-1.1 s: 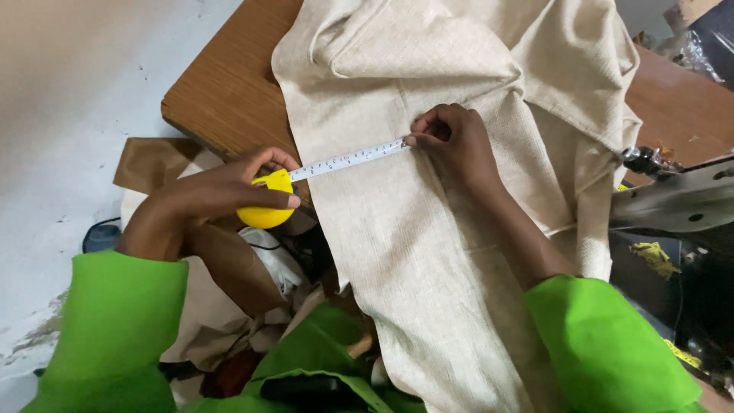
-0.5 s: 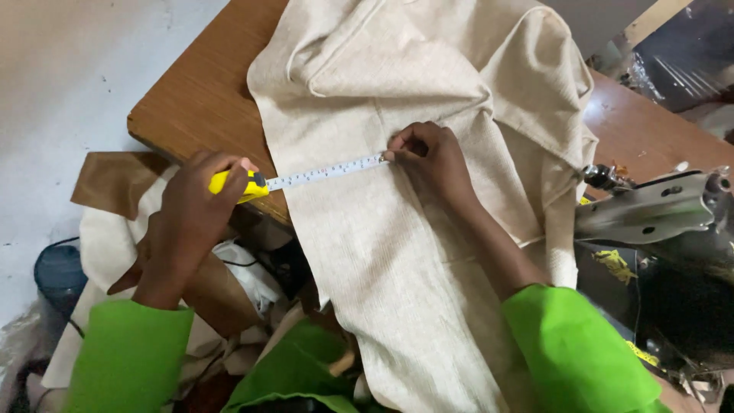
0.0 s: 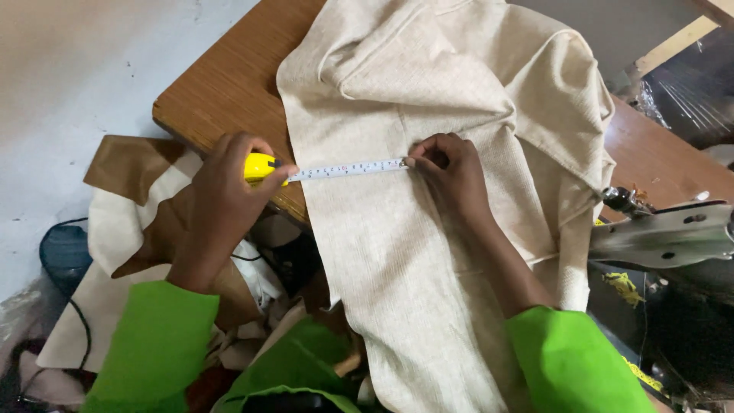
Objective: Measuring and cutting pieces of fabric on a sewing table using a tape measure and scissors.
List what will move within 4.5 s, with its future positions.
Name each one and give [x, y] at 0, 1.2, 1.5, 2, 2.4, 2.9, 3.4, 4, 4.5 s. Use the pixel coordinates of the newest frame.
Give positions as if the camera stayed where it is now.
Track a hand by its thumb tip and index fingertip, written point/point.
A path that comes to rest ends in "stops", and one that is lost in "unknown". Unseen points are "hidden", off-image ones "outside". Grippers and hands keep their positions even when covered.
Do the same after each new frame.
yellow tape measure: [264, 169] [257, 148] [255, 143] [258, 143] [261, 144] [260, 138] [263, 135] [273, 129] [258, 135]
left hand: [293, 167]/[269, 151] [279, 160]/[254, 131] [279, 158]/[254, 128] [281, 160]/[256, 131] [278, 160]/[253, 131] [278, 153]/[256, 123] [276, 152]/[267, 126] [279, 153]/[254, 88] [264, 158]/[228, 99]
right hand: [406, 162]/[411, 159] [416, 149]/[400, 123] [417, 151]/[401, 137] [426, 148]/[415, 118] [419, 150]/[400, 127] [415, 149]/[400, 134] [411, 145]/[397, 133] [413, 150]/[399, 129] [421, 154]/[402, 127]

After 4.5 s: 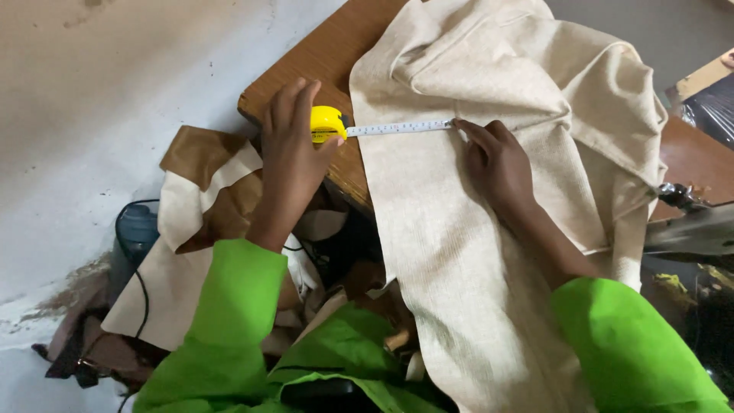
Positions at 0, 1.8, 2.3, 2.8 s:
brown and cream fabric scrap: [201, 212] [199, 247] [212, 247] outside
left hand: [338, 141]/[319, 85] [243, 299]/[233, 294] [267, 282]/[260, 284] outside

